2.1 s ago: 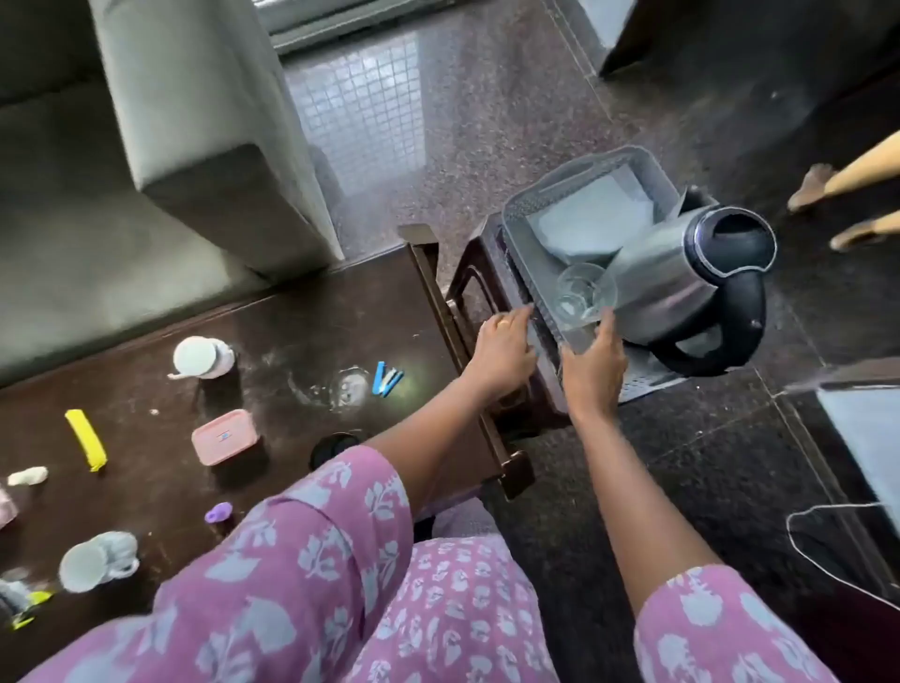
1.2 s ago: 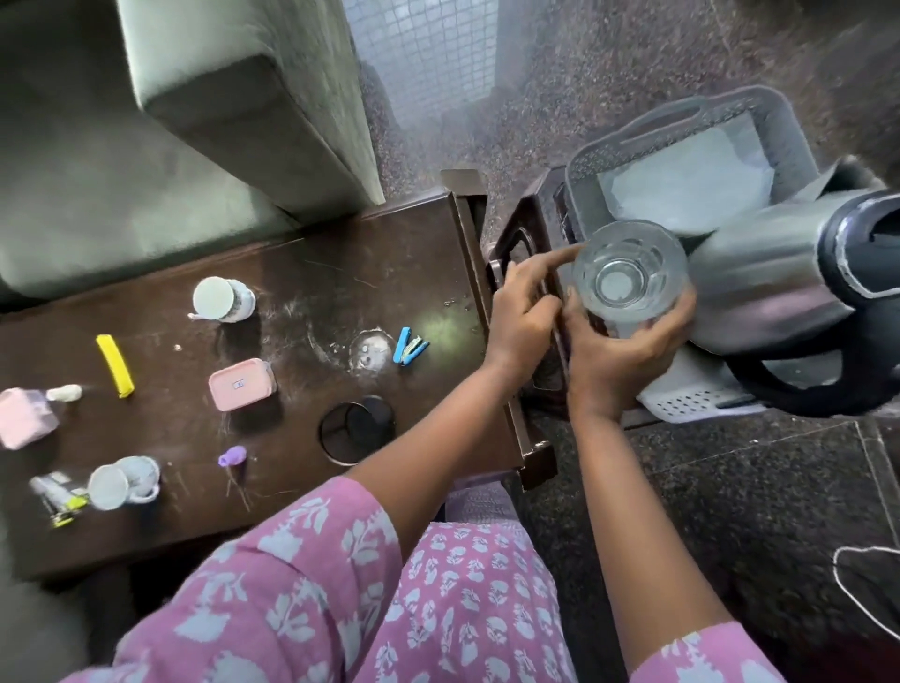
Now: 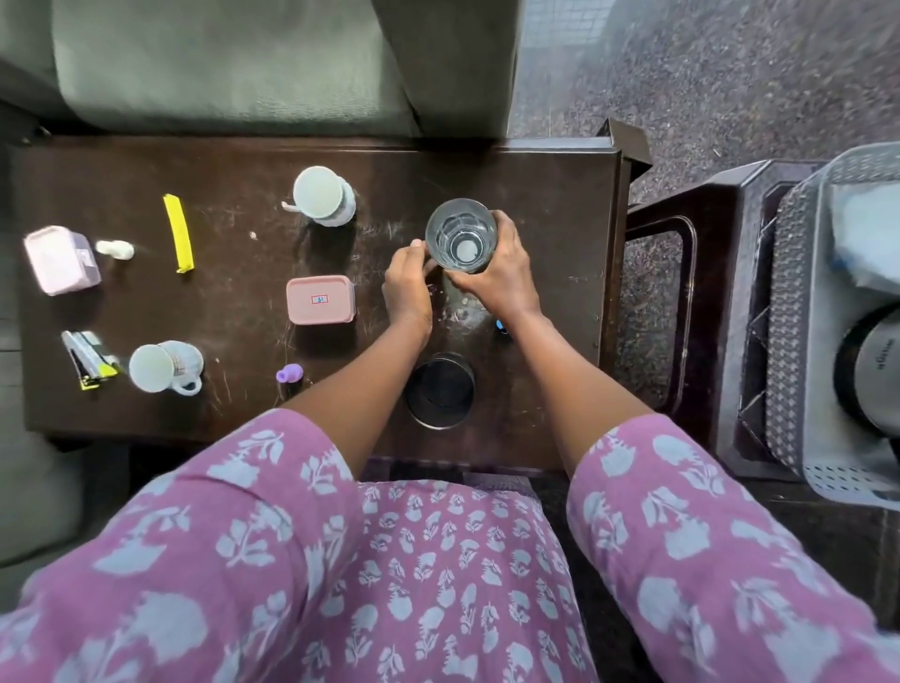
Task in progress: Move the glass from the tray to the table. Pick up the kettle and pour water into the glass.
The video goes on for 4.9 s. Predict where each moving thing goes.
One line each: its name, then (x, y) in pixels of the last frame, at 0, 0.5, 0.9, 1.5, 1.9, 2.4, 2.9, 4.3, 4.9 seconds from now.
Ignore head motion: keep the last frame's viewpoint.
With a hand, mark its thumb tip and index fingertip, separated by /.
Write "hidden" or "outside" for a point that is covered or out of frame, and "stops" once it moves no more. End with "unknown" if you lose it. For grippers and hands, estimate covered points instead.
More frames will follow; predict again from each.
steel electric kettle with black handle: (872, 373) (872, 373) (872, 373) outside outside outside (633, 199) (599, 234) (602, 233)
left hand: (417, 247)/(435, 249) (530, 246)/(528, 228) outside outside outside outside (532, 215)/(518, 184) (476, 264)/(431, 210) (477, 263)/(430, 210)
right hand: (445, 270)/(494, 215) (585, 282)/(623, 249) outside outside outside outside (858, 246)/(869, 227) (576, 232)/(609, 211) (564, 232)/(594, 206)

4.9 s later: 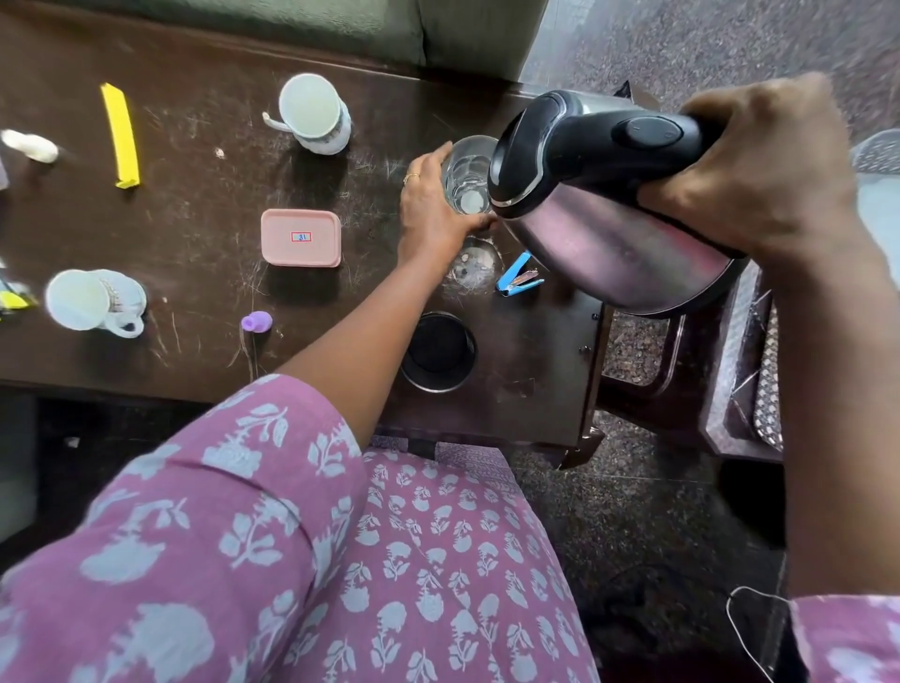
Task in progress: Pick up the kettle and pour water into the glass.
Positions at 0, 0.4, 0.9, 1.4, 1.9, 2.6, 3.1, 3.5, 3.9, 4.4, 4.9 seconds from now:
steel electric kettle with black handle: (612, 201) (615, 203) (613, 210) (615, 210) (614, 207) (617, 204) (627, 204) (623, 202) (624, 199) (627, 199) (631, 197)
right hand: (641, 159)/(666, 139) (642, 160)/(673, 141) (633, 174)/(661, 140) (630, 177)/(660, 151) (618, 175)/(653, 141) (627, 171)/(660, 144) (639, 167)/(670, 143) (633, 167)/(670, 134) (625, 159)/(666, 138) (625, 158)/(668, 135) (633, 158)/(672, 131)

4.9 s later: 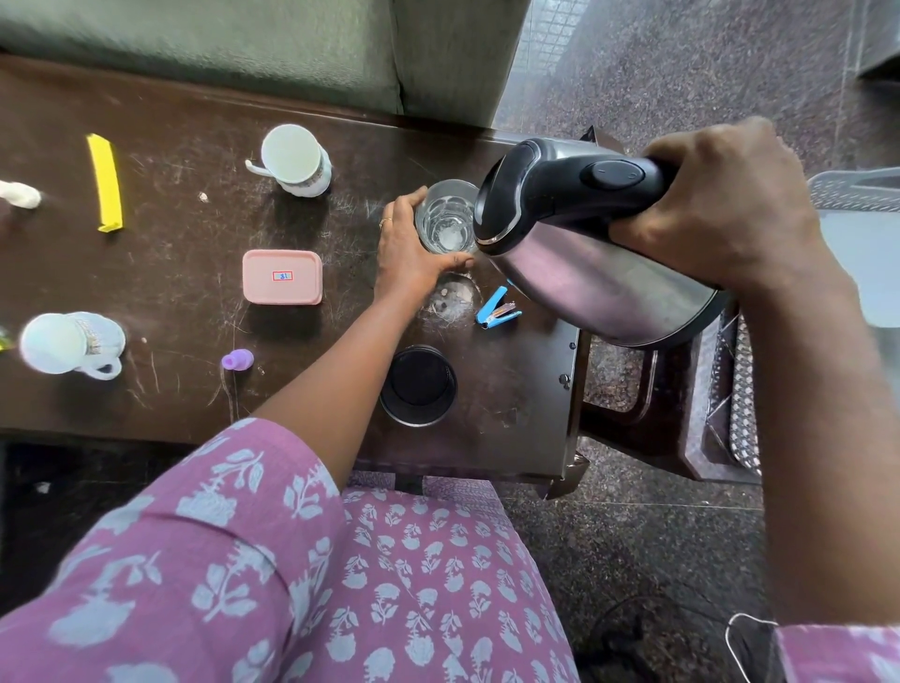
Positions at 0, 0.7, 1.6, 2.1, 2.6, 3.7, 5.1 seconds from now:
right hand: (589, 206)/(625, 179) (590, 203)/(625, 184) (588, 193)/(621, 171) (591, 188)/(617, 160) (579, 190)/(614, 163) (587, 185)/(615, 159) (587, 181)/(620, 159)

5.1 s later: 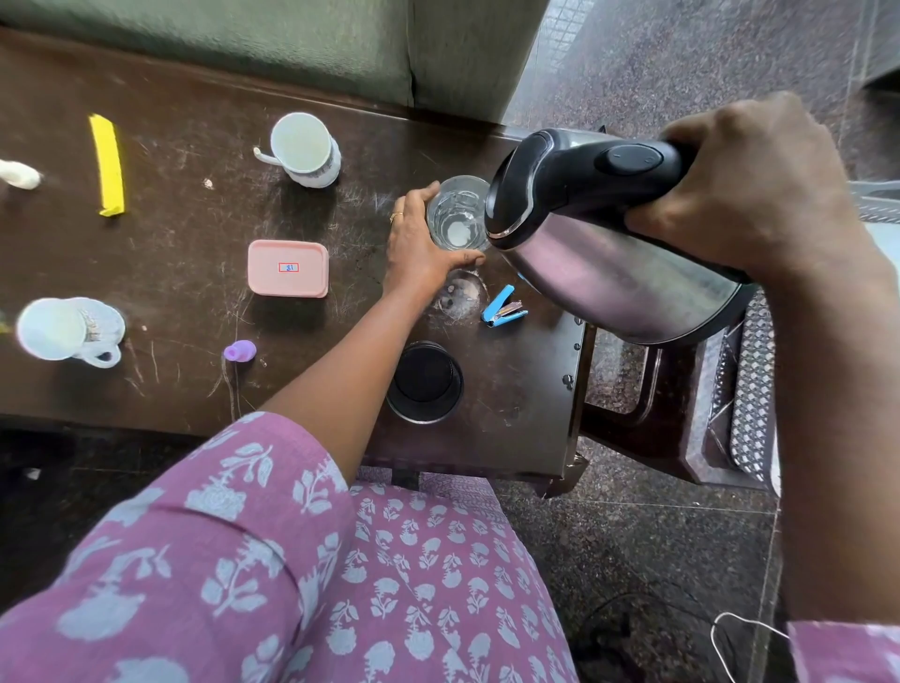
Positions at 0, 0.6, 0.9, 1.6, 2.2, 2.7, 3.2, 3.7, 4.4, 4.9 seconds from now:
steel electric kettle with black handle: (610, 234) (611, 236) (612, 236) (614, 235) (606, 239) (635, 231) hidden hidden hidden hidden
right hand: (611, 184)/(643, 162) (608, 188)/(642, 167) (605, 185)/(644, 160) (621, 181)/(649, 160) (620, 184)/(646, 156) (720, 206)/(758, 224) unknown

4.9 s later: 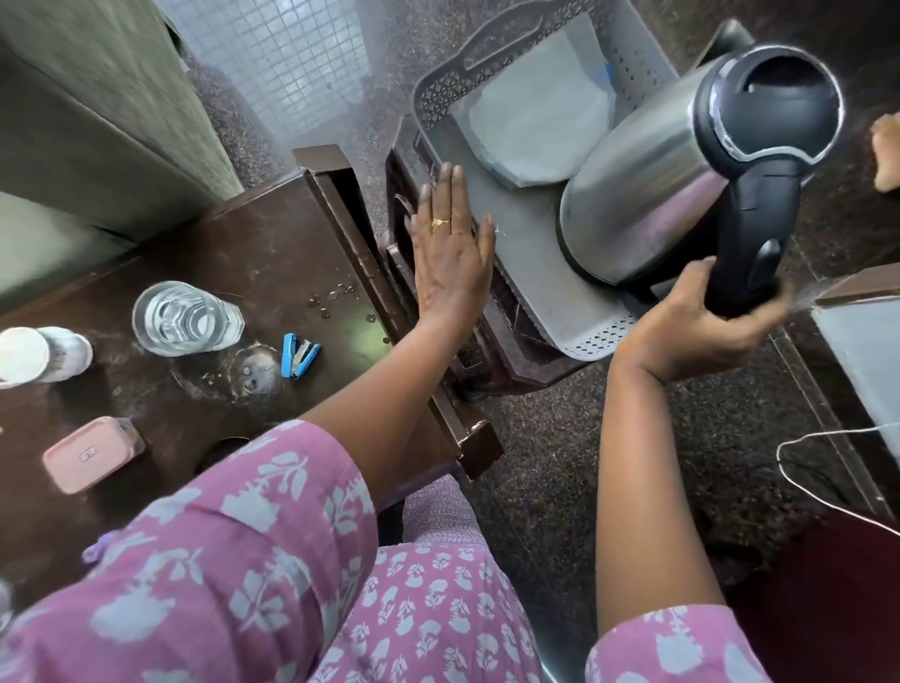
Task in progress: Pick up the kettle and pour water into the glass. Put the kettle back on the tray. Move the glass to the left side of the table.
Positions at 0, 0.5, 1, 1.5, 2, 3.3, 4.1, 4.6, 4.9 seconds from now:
clear drinking glass: (186, 320) (186, 320) (186, 320) (188, 316) (116, 358) outside stops

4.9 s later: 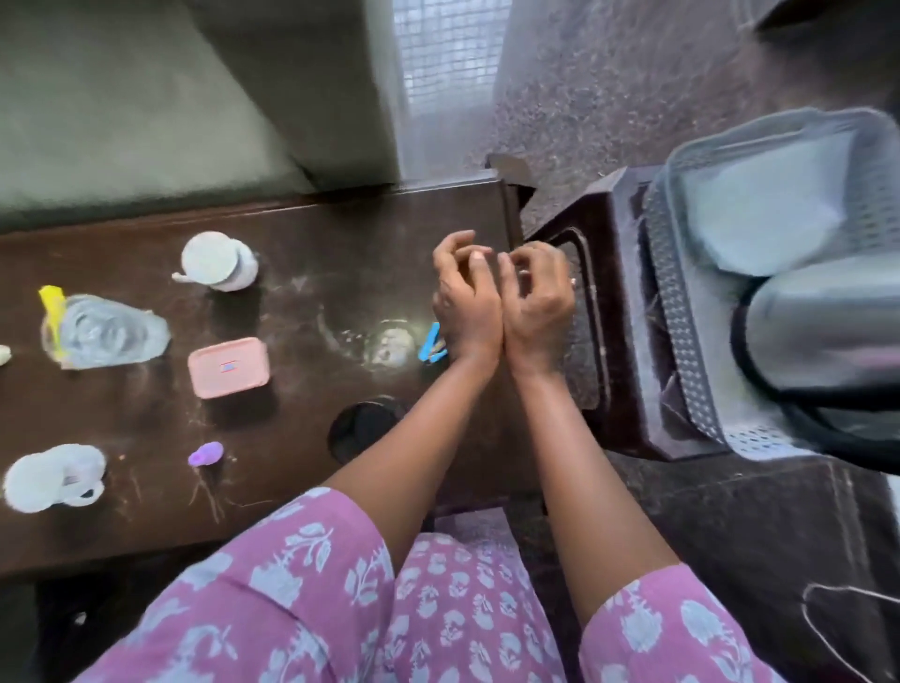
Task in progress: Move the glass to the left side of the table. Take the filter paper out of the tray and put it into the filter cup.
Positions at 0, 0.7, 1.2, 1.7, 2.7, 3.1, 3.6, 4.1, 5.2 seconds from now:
clear zip bag with blue seal: (768, 200) (746, 198) (734, 182) (554, 163) (353, 219) (387, 235) (377, 200) (392, 207) (330, 290)
white filter paper: (769, 206) (744, 206) (751, 189) (584, 172) (329, 200) (363, 213) (353, 174) (377, 190) (427, 247)
left hand: (470, 256)/(465, 236) (675, 218)/(675, 193) (667, 222)/(674, 209) (479, 194)/(510, 185) (341, 250)/(331, 235) (311, 233)/(300, 236) (333, 223)/(311, 227) (335, 229)/(320, 228) (359, 280)/(345, 271)
right hand: (513, 259)/(517, 262) (727, 240)/(750, 235) (759, 226)/(798, 229) (621, 215)/(661, 204) (364, 196)/(376, 220) (421, 240)/(422, 211) (366, 221)/(350, 219) (370, 247)/(342, 235) (380, 237)/(376, 230)

